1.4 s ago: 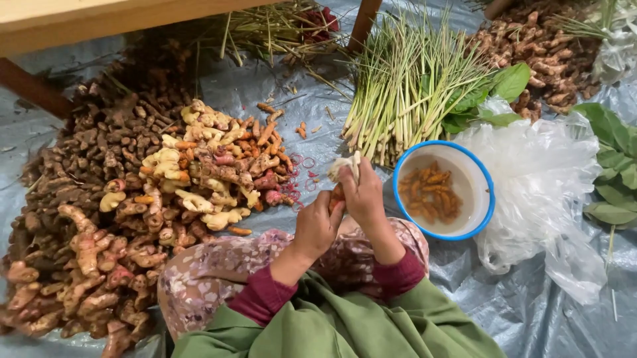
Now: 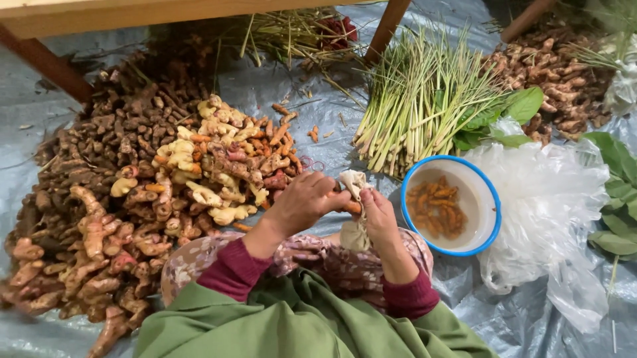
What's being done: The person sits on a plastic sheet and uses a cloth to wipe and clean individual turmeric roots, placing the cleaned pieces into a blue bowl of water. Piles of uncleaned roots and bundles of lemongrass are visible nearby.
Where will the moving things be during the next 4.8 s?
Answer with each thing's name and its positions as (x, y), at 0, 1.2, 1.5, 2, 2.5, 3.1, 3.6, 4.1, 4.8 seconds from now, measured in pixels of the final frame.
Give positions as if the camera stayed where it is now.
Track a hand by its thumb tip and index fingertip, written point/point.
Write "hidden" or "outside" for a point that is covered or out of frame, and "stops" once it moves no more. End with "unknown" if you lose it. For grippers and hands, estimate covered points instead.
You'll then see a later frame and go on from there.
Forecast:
off-white wiping cloth: (354, 199) (368, 180) (354, 178) (373, 173) (370, 178) (369, 172) (373, 180) (372, 182) (349, 202)
orange turmeric root: (349, 207) (352, 195) (342, 200) (346, 196) (352, 212) (350, 204) (356, 200) (360, 190) (335, 204)
left hand: (333, 191)/(343, 196) (357, 212)/(343, 204) (353, 208)/(337, 202) (343, 214)/(336, 206) (345, 209)/(359, 223) (340, 203)/(354, 218) (355, 209)/(362, 209) (368, 215)/(350, 209) (338, 184)/(344, 161)
right hand: (368, 191)/(359, 203) (379, 182)/(366, 186) (338, 191)/(350, 174) (387, 167)/(376, 163) (376, 184)/(376, 177) (374, 187)/(364, 173) (398, 166)/(362, 172) (373, 187)/(358, 185) (345, 203)/(340, 205)

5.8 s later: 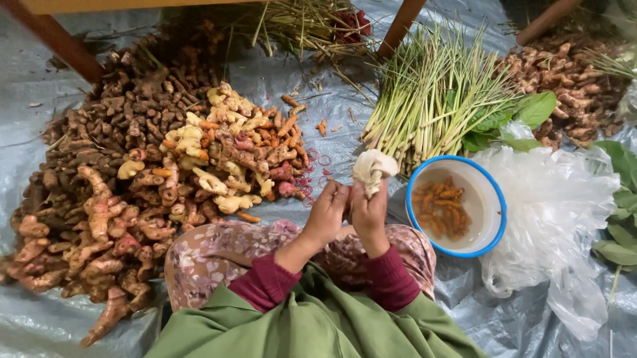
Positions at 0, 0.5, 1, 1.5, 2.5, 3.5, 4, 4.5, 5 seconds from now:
off-white wiping cloth: (373, 169) (365, 182) (373, 179) (370, 173) (374, 187) (372, 182) (367, 187) (347, 199) (358, 202)
orange turmeric root: (353, 201) (358, 201) (356, 196) (354, 190) (339, 192) (346, 198) (346, 185) (327, 185) (340, 183)
left hand: (344, 187)/(346, 199) (346, 191)/(352, 206) (355, 195)/(352, 191) (335, 177)/(337, 171) (340, 185)/(342, 183) (335, 184)/(350, 217) (353, 201)/(338, 187) (314, 175)/(324, 182) (324, 185)/(330, 167)
right hand: (355, 181)/(364, 167) (389, 167)/(362, 168) (367, 186)/(355, 179) (388, 173)/(354, 170) (398, 183)/(377, 170) (383, 182)/(364, 175) (354, 187)/(347, 187) (337, 196)/(329, 184) (370, 177)/(381, 175)

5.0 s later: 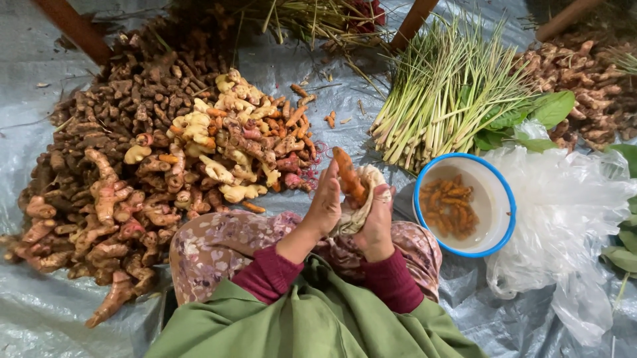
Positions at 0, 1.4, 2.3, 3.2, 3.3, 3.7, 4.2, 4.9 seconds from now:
off-white wiping cloth: (365, 197) (361, 179) (356, 178) (371, 187) (363, 187) (371, 189) (364, 183) (394, 174)
orange turmeric root with side knobs: hidden hidden (344, 207) (350, 201) (347, 191) (348, 185) (329, 175) (361, 195)
left hand: (332, 179)/(338, 160) (271, 195)/(266, 200) (327, 211)/(334, 168) (328, 215)/(326, 144) (329, 207)/(316, 146) (364, 193)/(360, 175) (328, 167)/(330, 166) (357, 199)/(358, 205)
right hand: (380, 172)/(390, 170) (394, 175)/(372, 157) (369, 150)/(385, 181) (390, 179)/(371, 165) (388, 182)/(370, 168) (367, 187)/(371, 187) (377, 181)/(394, 182) (400, 176)/(389, 169)

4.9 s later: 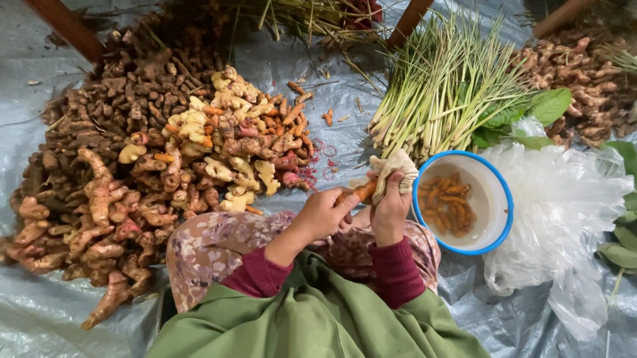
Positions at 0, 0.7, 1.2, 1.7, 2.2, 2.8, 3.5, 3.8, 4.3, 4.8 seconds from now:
off-white wiping cloth: (394, 171) (389, 179) (396, 174) (387, 186) (389, 181) (380, 187) (350, 192) (368, 191) (355, 186) (373, 175)
orange turmeric root with side knobs: (361, 192) (363, 181) (362, 197) (360, 179) (359, 183) (355, 187) (330, 172) (328, 182) (341, 193) (353, 203)
left hand: (357, 196)/(358, 203) (347, 190)/(356, 203) (352, 188)/(362, 212) (350, 171)/(367, 198) (340, 182)/(356, 206) (342, 184)/(338, 170) (329, 165)/(338, 165) (314, 161)/(331, 160) (338, 184)/(338, 191) (346, 192)/(350, 201)
right hand: (400, 173)/(390, 166) (414, 174)/(392, 160) (396, 171)/(389, 171) (364, 185)/(374, 183) (419, 183)/(392, 156) (366, 184)/(358, 197) (364, 189)/(368, 189) (377, 179)/(365, 183) (339, 188)/(346, 184) (371, 172)/(365, 172)

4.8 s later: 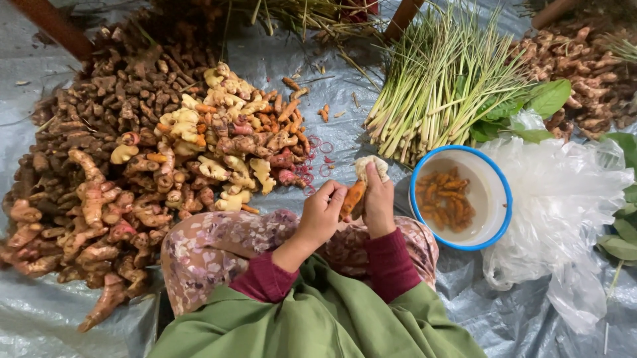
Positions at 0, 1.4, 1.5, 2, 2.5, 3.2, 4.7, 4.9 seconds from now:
off-white wiping cloth: (371, 170) (364, 175) (361, 179) (371, 179) (341, 189) (375, 176) (375, 170) (354, 161)
orange turmeric root with side knobs: (351, 199) (341, 195) (339, 196) (343, 194) (336, 203) (334, 184) (347, 184) (334, 183)
left hand: (343, 188)/(349, 197) (332, 179)/(340, 172) (331, 181)/(337, 175) (332, 185)/(326, 173) (328, 184)/(325, 175) (336, 182)/(343, 184) (334, 203)/(318, 158) (331, 193)/(316, 149)
right hand: (369, 167)/(363, 167) (362, 181)/(382, 166) (346, 189)/(357, 179) (361, 176)/(347, 174) (342, 197)/(341, 186) (381, 169)/(377, 167) (377, 161)/(366, 159) (341, 172)/(358, 152)

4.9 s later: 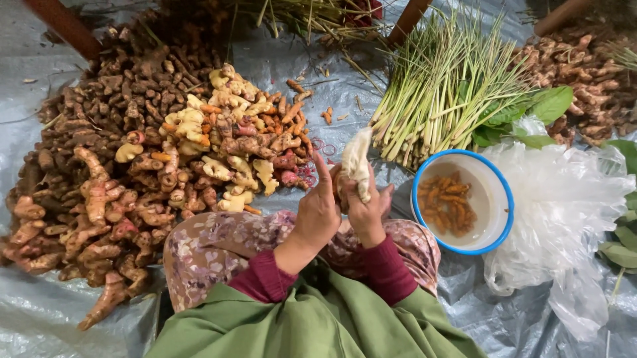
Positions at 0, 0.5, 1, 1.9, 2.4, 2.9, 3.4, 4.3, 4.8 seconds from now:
off-white wiping cloth: (356, 163) (377, 176) (355, 174) (359, 176) (359, 184) (356, 183) (369, 182) (389, 185) (387, 188)
orange turmeric root with side knobs: (336, 184) (340, 176) (343, 199) (347, 197) (345, 194) (335, 176) (342, 181) (356, 189) (357, 190)
left hand: (333, 195)/(319, 151) (346, 190)/(339, 163) (341, 193)/(344, 206) (340, 191)/(335, 162) (334, 193)/(328, 161) (320, 180)/(309, 157) (337, 195)/(338, 164) (353, 199)/(344, 175) (349, 200)/(344, 176)
right hand: (344, 173)/(360, 154) (400, 167)/(378, 154) (350, 178)/(358, 171) (354, 175)/(365, 159) (379, 162)/(357, 172) (403, 178)/(352, 156) (350, 179)/(362, 166) (372, 176)/(372, 171) (374, 172)/(365, 177)

